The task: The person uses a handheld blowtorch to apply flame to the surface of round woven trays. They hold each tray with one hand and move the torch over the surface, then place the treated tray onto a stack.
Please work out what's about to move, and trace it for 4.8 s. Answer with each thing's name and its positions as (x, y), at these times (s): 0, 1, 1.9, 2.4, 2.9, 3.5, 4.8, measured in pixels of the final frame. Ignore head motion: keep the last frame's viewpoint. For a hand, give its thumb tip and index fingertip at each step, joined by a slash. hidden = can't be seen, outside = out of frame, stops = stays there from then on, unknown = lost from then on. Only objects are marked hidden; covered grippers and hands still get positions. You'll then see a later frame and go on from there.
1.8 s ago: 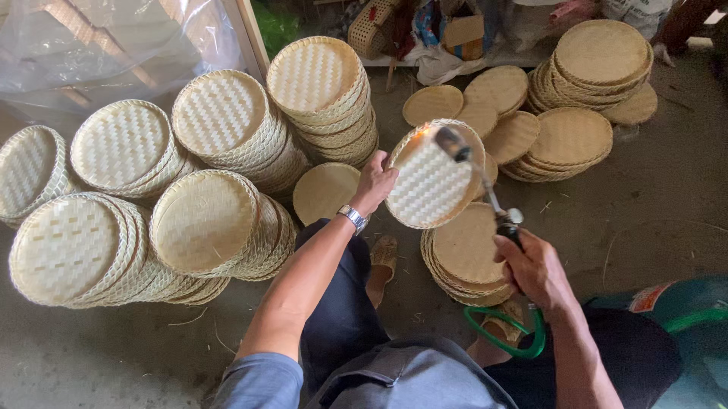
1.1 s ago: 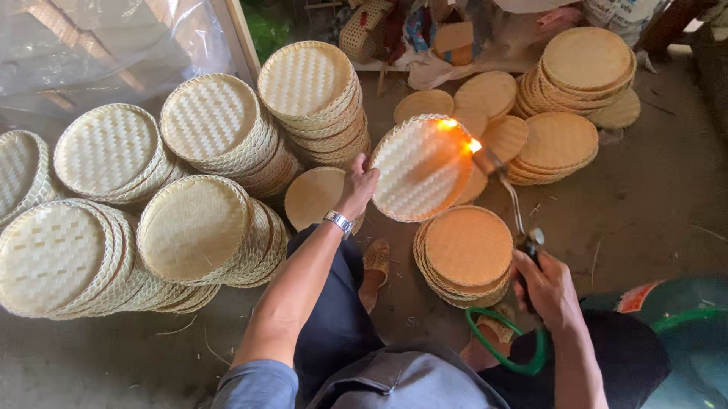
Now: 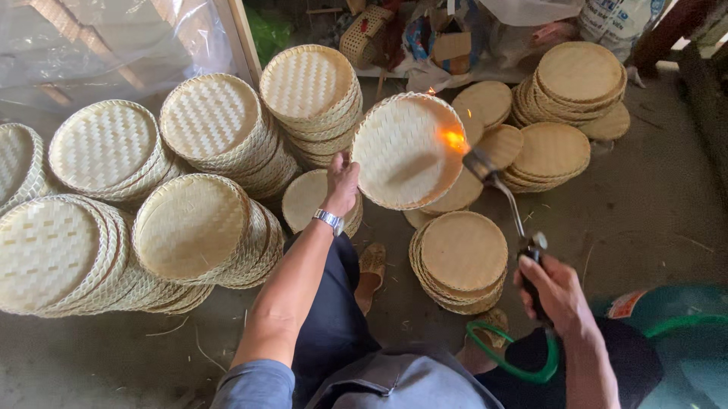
gas blowtorch with green hose: (523, 237) (489, 266) (543, 244) (546, 257) (508, 248) (524, 246) (509, 247)
round woven bamboo tray: (408, 151) (406, 129) (407, 169) (408, 191) (414, 195) (416, 183) (393, 142)
left hand: (357, 164)/(355, 157) (367, 164)/(362, 158) (385, 179)/(374, 158) (402, 188)/(397, 186) (397, 175)/(396, 184) (374, 166)/(377, 168) (342, 158)/(351, 150)
right hand: (525, 261)/(521, 279) (493, 287)/(498, 309) (543, 265)/(537, 284) (544, 279)/(540, 298) (507, 265)/(506, 284) (524, 265)/(519, 287) (516, 272)/(515, 295)

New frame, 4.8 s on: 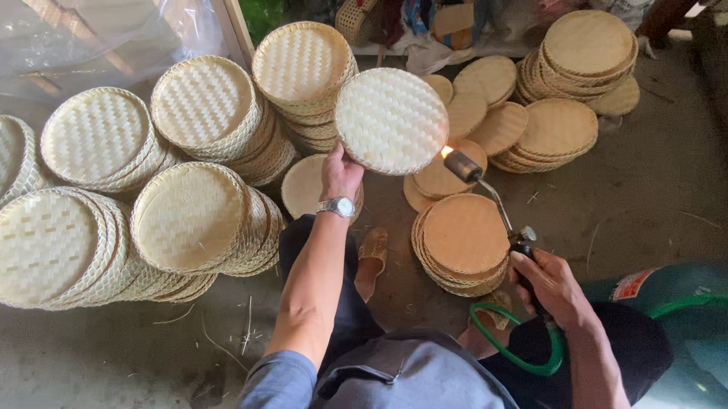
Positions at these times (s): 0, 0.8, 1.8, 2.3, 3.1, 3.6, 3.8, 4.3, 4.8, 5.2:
gas blowtorch with green hose: (511, 231) (540, 227) (514, 210) (532, 224) (572, 224) (560, 222) (554, 214) (563, 183) (551, 179) (551, 178)
round woven bamboo tray: (391, 122) (401, 118) (421, 155) (391, 134) (314, 179) (313, 191) stops
left hand: (338, 140)/(347, 132) (331, 113)/(338, 102) (387, 138)/(390, 139) (361, 125)/(365, 123) (340, 225)/(333, 218) (328, 226)/(334, 222) (335, 224)/(331, 205) (415, 181)/(413, 168) (433, 243)/(420, 218) (435, 238)/(421, 210)
right hand: (518, 256)/(516, 279) (554, 251)/(542, 261) (521, 229)/(520, 253) (534, 246)/(534, 268) (570, 247)/(573, 265) (564, 243)/(563, 250) (555, 231)/(555, 250) (559, 199)/(556, 209) (544, 200)/(543, 216) (543, 198)/(543, 215)

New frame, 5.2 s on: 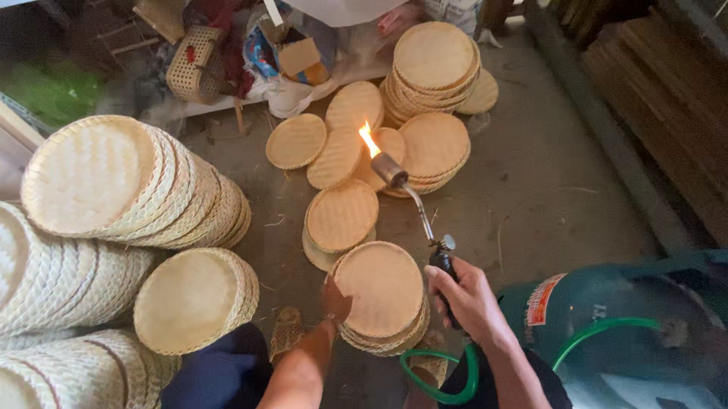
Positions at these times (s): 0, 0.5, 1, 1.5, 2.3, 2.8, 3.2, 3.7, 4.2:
gas blowtorch with green hose: (432, 242) (427, 242) (425, 254) (433, 256) (449, 267) (405, 304) (367, 326) (383, 303) (401, 279)
round woven bamboo tray: (378, 289) (398, 301) (410, 310) stops
round woven bamboo tray: hidden (373, 292) (373, 292) (380, 318) (268, 198) (246, 158) (229, 142) (250, 151) (267, 163)
left hand: (354, 293)/(331, 267) (364, 302)/(356, 302) (371, 315)/(367, 311) (352, 341)/(347, 331) (223, 275)/(219, 263) (221, 245)/(217, 242) (216, 235)/(210, 229) (221, 237)/(214, 228) (220, 240)/(218, 234)
right hand: (430, 270)/(436, 288) (425, 271)/(433, 290) (425, 282)/(435, 302) (430, 288)/(438, 305) (450, 291)/(454, 309) (408, 329)/(412, 349) (371, 353)/(380, 376) (387, 329)/(397, 355) (409, 305)/(418, 331)

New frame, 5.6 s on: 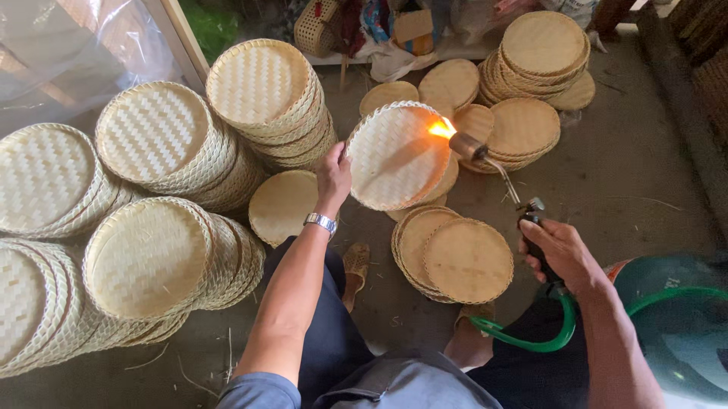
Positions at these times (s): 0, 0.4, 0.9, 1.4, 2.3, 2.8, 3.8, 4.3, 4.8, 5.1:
gas blowtorch with green hose: (519, 204) (513, 203) (499, 193) (487, 199) (457, 201) (523, 214) (554, 215) (461, 249) (472, 244) (482, 233)
round woven bamboo tray: (399, 156) (397, 163) (398, 167) (400, 172) (407, 158) (431, 178) (432, 231) (400, 159) (364, 127) (366, 136)
left hand: (349, 158)/(348, 147) (352, 158)/(348, 145) (353, 158)/(353, 144) (359, 161)/(360, 147) (359, 174)/(358, 165) (399, 229)/(404, 218) (388, 192)/(385, 190) (351, 176)/(349, 170) (321, 165)/(317, 167) (322, 170)/(319, 172)
right hand: (523, 226)/(523, 248) (519, 221)/(521, 243) (507, 211)/(510, 237) (487, 215)/(489, 239) (461, 224)/(463, 246) (500, 227)/(500, 233) (544, 234)/(537, 252) (470, 272)/(475, 293) (474, 270)/(478, 291) (483, 256)/(489, 277)

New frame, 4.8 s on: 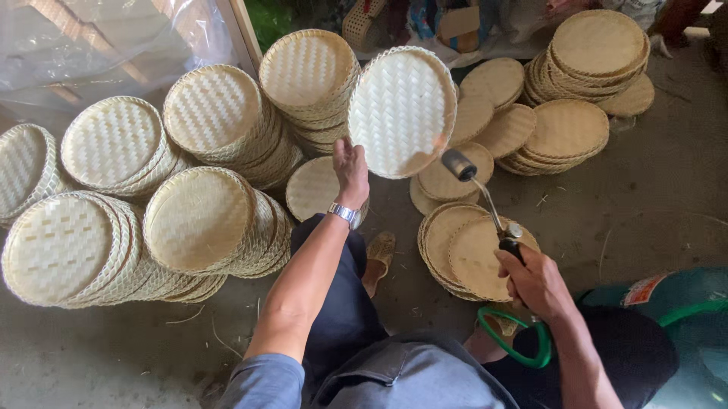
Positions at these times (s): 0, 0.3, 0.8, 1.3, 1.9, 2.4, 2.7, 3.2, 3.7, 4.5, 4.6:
gas blowtorch with green hose: (500, 229) (512, 219) (517, 209) (530, 175) (541, 186) (533, 217) (527, 220) (541, 214) (545, 236) (497, 228) (485, 239)
round woven bamboo tray: (403, 112) (404, 121) (407, 130) (418, 144) (426, 146) (424, 143) (427, 146) (433, 201) (412, 189) (424, 172) (423, 164)
left hand: (359, 147)/(355, 149) (359, 151)/(356, 153) (363, 155)/(360, 152) (372, 158)/(370, 155) (377, 159)/(375, 156) (378, 160)/(377, 159) (383, 160)/(378, 149) (417, 198)/(416, 176) (414, 188)/(403, 188) (397, 165)/(400, 162) (393, 161)/(398, 157)
right hand: (500, 254)/(503, 276) (511, 242)/(516, 264) (521, 232)/(524, 255) (533, 196)/(539, 221) (545, 208)/(543, 230) (530, 242)/(532, 268) (524, 242)/(523, 265) (537, 237)/(534, 259) (542, 255)/(539, 276) (498, 252)/(500, 273) (493, 257)/(497, 279)

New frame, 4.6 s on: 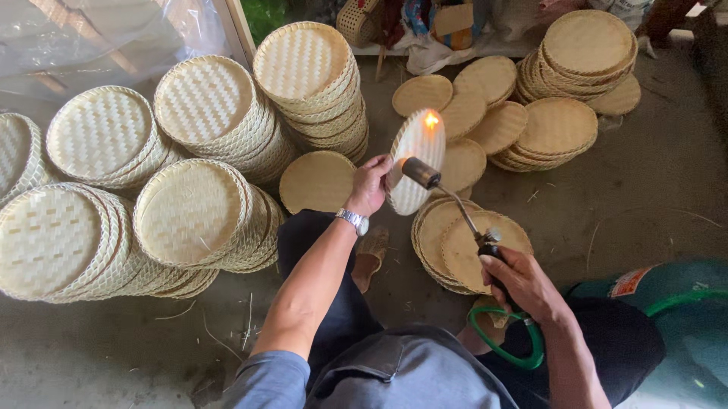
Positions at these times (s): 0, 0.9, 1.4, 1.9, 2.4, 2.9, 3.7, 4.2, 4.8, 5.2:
gas blowtorch with green hose: (479, 236) (503, 240) (515, 232) (537, 214) (535, 218) (533, 220) (512, 203) (510, 230) (542, 221) (556, 225)
round woven bamboo tray: (416, 162) (398, 122) (396, 118) (397, 137) (400, 148) (404, 147) (426, 152) (395, 131) (326, 172) (318, 180)
left hand: (387, 159)/(391, 155) (343, 138)/(350, 130) (330, 125)/(337, 115) (337, 126)/(342, 122) (350, 130)/(356, 129) (352, 131)/(357, 132) (387, 150)/(395, 143) (358, 127)/(366, 121) (333, 195)/(336, 193) (330, 218)/(335, 214)
right hand: (486, 255)/(490, 277) (511, 261)/(512, 283) (522, 251)/(521, 275) (544, 236)/(537, 256) (543, 232)/(536, 255) (541, 240)/(528, 248) (517, 228)/(520, 253) (521, 253)/(523, 275) (543, 240)/(543, 261) (554, 244)/(557, 255)

